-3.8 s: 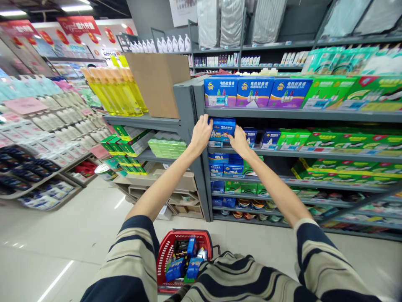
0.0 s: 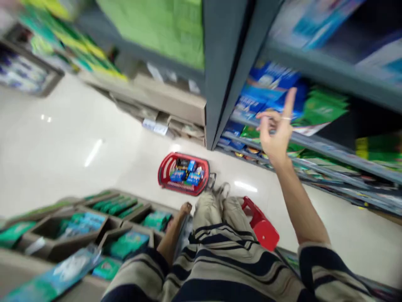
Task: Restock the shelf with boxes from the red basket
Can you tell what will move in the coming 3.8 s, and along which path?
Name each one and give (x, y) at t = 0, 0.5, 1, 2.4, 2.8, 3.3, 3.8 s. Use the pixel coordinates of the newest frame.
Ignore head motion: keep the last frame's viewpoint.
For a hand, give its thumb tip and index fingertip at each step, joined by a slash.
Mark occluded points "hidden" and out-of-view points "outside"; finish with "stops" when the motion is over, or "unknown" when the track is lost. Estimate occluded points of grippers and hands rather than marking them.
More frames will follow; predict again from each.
blue mosquito repellent box: (193, 179) (193, 179) (198, 178) outside outside outside outside

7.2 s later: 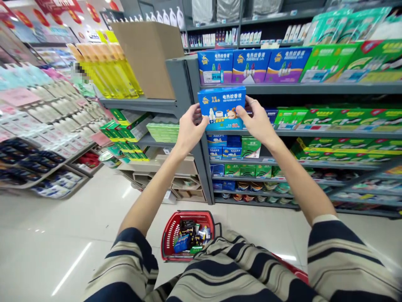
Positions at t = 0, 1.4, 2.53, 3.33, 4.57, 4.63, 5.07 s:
blue mosquito repellent box: (222, 109) (213, 113) hidden hidden hidden hidden hidden
blue mosquito repellent box: (182, 243) (182, 243) (182, 243) (190, 234) (223, 113) stops
left hand: (210, 117)/(206, 106) (206, 112)/(207, 109) (195, 243)/(195, 247) (191, 229)/(187, 232) (210, 113)/(212, 101) (210, 112)/(212, 101) (208, 109)/(211, 99)
right hand: (237, 106)/(242, 93) (222, 117)/(226, 103) (240, 249)/(242, 255) (234, 242)/(236, 249) (230, 108)/(237, 94) stops

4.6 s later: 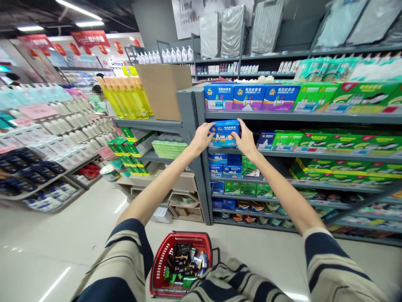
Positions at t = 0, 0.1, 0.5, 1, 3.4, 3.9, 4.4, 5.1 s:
blue mosquito repellent box: (224, 133) (224, 133) (222, 132) (221, 132) hidden hidden hidden (216, 134)
small navy and yellow box: (205, 259) (205, 259) (205, 259) (205, 259) (205, 259) (205, 259) (202, 250) (237, 251)
left hand: (213, 134)/(215, 124) (213, 133)/(215, 123) (211, 130)/(214, 121) (210, 129)/(212, 125) (206, 261)/(203, 265) (212, 257)/(209, 259) (195, 254)/(198, 257) (227, 246)/(231, 249)
right hand: (231, 131)/(237, 119) (231, 130)/(237, 119) (231, 130)/(236, 119) (226, 131)/(229, 121) unknown

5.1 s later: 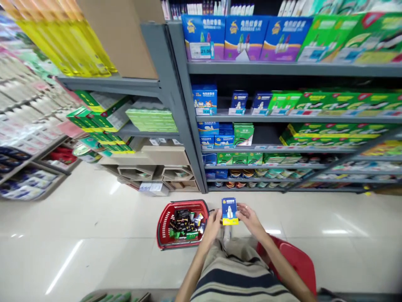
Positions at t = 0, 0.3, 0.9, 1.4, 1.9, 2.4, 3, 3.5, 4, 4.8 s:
small navy and yellow box: (230, 211) (240, 201) (270, 147) (248, 131) (227, 129) (224, 132) (258, 96) (242, 95) (239, 97) (246, 92)
left hand: (222, 209)/(225, 211) (232, 203)/(231, 195) (281, 152)/(260, 140) (251, 132)/(243, 125) (225, 128)/(221, 122) (223, 130)/(220, 123) (240, 86)/(235, 86) (237, 100)/(234, 85) (237, 97)/(235, 80) (241, 87)/(237, 78)
right hand: (236, 213)/(235, 206) (248, 207)/(247, 197) (298, 154)/(285, 141) (263, 132)/(259, 126) (235, 129)/(237, 122) (233, 131)/(232, 122) (264, 94)/(263, 83) (248, 97)/(246, 80) (245, 96)/(246, 81) (257, 87)/(256, 77)

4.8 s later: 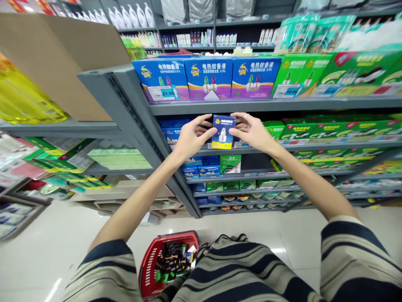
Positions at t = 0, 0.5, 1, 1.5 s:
left hand: (215, 131)/(212, 118) (213, 132)/(211, 118) (214, 133)/(215, 122) (212, 134)/(214, 128)
right hand: (232, 133)/(233, 117) (223, 134)/(222, 118) (223, 135)/(223, 119) (223, 137)/(223, 125)

